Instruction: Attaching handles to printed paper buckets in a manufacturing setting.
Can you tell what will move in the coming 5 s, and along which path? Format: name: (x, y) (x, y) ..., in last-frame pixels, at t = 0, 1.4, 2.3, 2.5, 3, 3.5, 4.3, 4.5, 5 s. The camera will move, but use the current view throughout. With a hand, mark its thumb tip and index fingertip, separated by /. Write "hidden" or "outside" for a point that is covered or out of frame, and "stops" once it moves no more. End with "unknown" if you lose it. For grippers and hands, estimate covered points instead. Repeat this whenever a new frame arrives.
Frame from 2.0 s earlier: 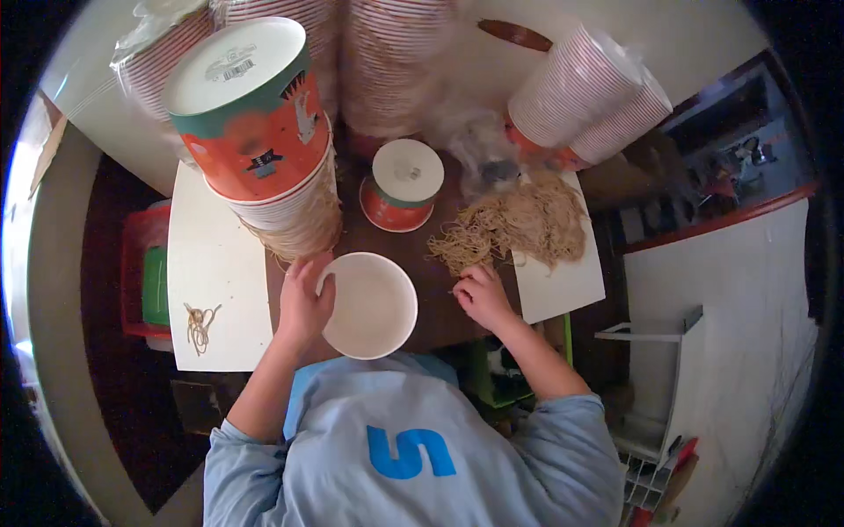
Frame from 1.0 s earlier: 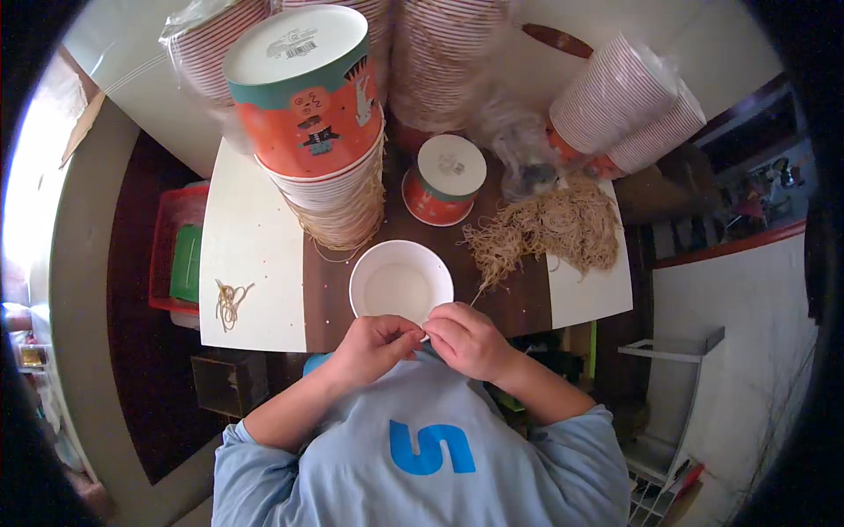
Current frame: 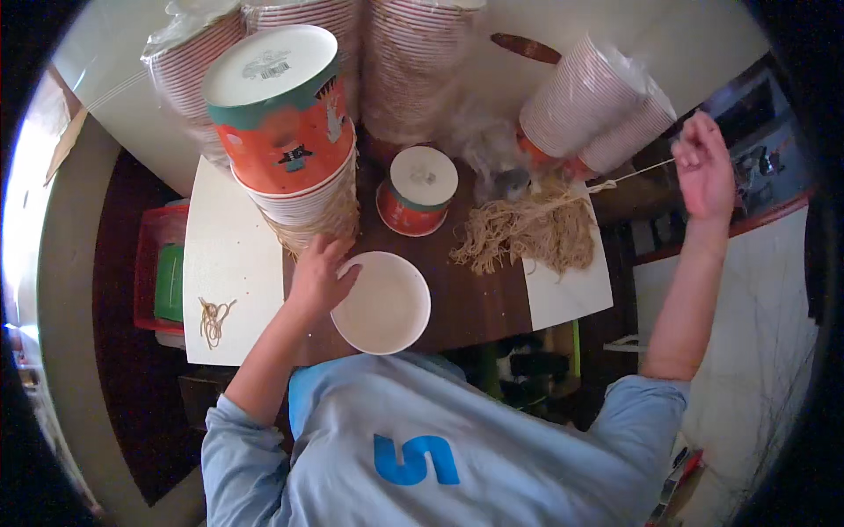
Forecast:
printed paper bucket with white interior: (380, 303) (393, 304) (400, 314) (400, 314) (400, 314) (403, 312) (418, 288) (422, 276) (423, 274)
tan twine handle strand: (633, 174) hidden (432, 290) (432, 290) (429, 290) (428, 289) (370, 320) (380, 317) (382, 315)
left hand: (353, 265)/(348, 240) (352, 335)/(343, 306) (345, 306)/(349, 301) (346, 307)/(351, 301) (345, 308)/(351, 301) (349, 307)/(352, 301) (359, 342)/(364, 343) (372, 338)/(377, 340) (371, 343)/(372, 332)

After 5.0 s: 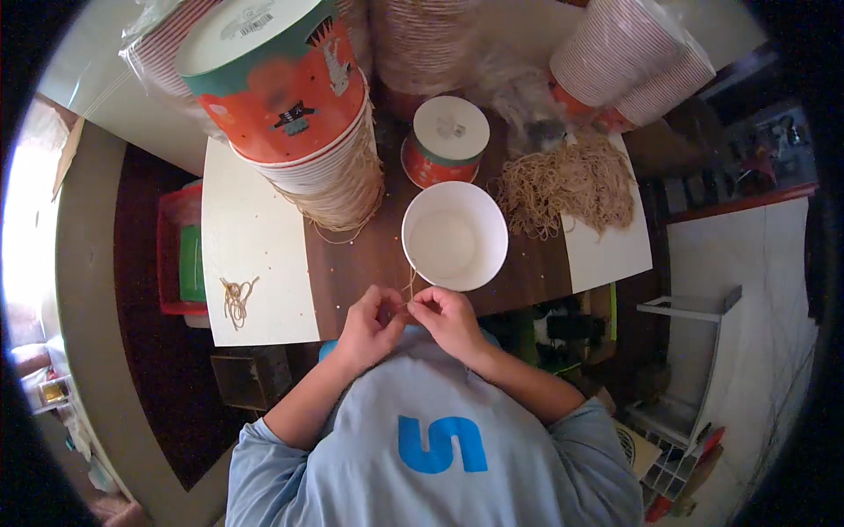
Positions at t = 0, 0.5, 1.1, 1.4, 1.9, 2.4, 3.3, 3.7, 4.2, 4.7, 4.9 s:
printed paper bucket with white interior: (455, 236) (452, 237) (440, 231) (431, 232) (427, 233) (427, 233) (427, 233) (427, 233) (406, 231) stops
left hand: (402, 315)/(402, 303) (396, 297)/(398, 278) (393, 297)/(399, 297) (391, 300)/(399, 302) (394, 301)/(393, 304) (399, 304)/(400, 309) (398, 308)/(394, 298) (389, 301)/(389, 297) (382, 294)/(387, 296) (388, 299)/(392, 302) (389, 299)/(392, 304)
right hand: (411, 305)/(412, 303) (410, 306)/(415, 302) (410, 295)/(410, 291) (404, 298)/(392, 295) (411, 293)/(395, 297) (409, 294)/(399, 301) (409, 291)/(398, 293) (414, 291)/(404, 293) (415, 292)/(418, 286) (407, 290)/(393, 292) (402, 290)/(388, 292)

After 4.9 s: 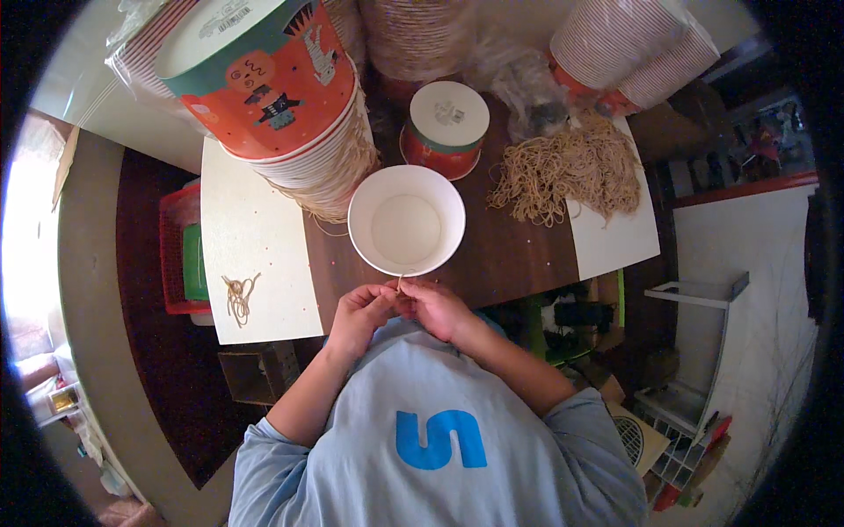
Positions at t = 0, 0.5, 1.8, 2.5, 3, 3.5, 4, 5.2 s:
printed paper bucket with white interior: (406, 221) (406, 221) (453, 230) (429, 243) stops
tan twine handle strand: (400, 283) (401, 288) (381, 298) (414, 295) (419, 262) (395, 280) (399, 281) (458, 290)
left hand: (391, 291)/(395, 296) (384, 301)/(392, 305) (314, 319)/(323, 326) (398, 273)/(410, 286) (378, 281)/(386, 293) (400, 302)/(405, 310) (383, 287)/(397, 293) (404, 209)/(406, 193)
right hand: (405, 281)/(391, 284) (407, 289)/(403, 293) (487, 283)/(484, 272) (438, 302)/(426, 256) (455, 251)/(453, 255) (397, 307)/(376, 263) (411, 279)/(408, 271) (436, 227)/(438, 224)

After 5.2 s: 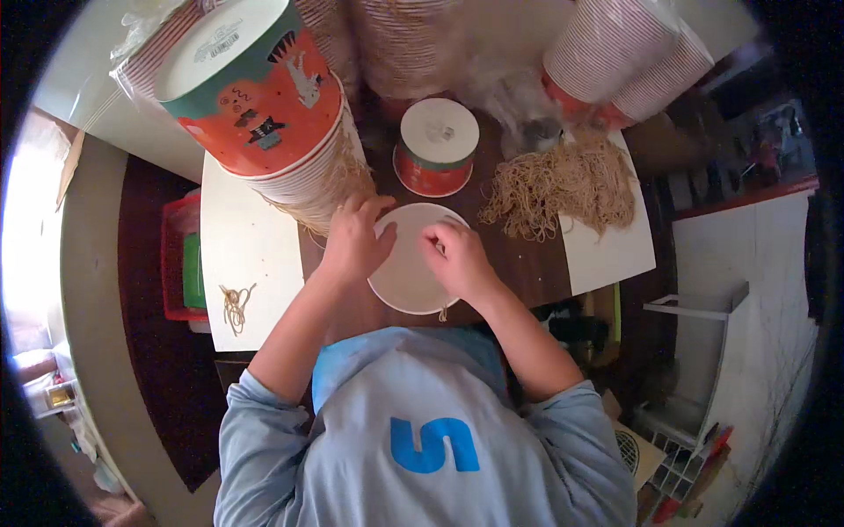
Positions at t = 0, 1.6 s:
printed paper bucket with white interior: (418, 260) (432, 279)
tan twine handle strand: (444, 306) (413, 266)
left hand: (392, 226)/(394, 210) (387, 269)/(386, 254)
right hand: (423, 244)/(426, 241) (410, 257)/(416, 257)

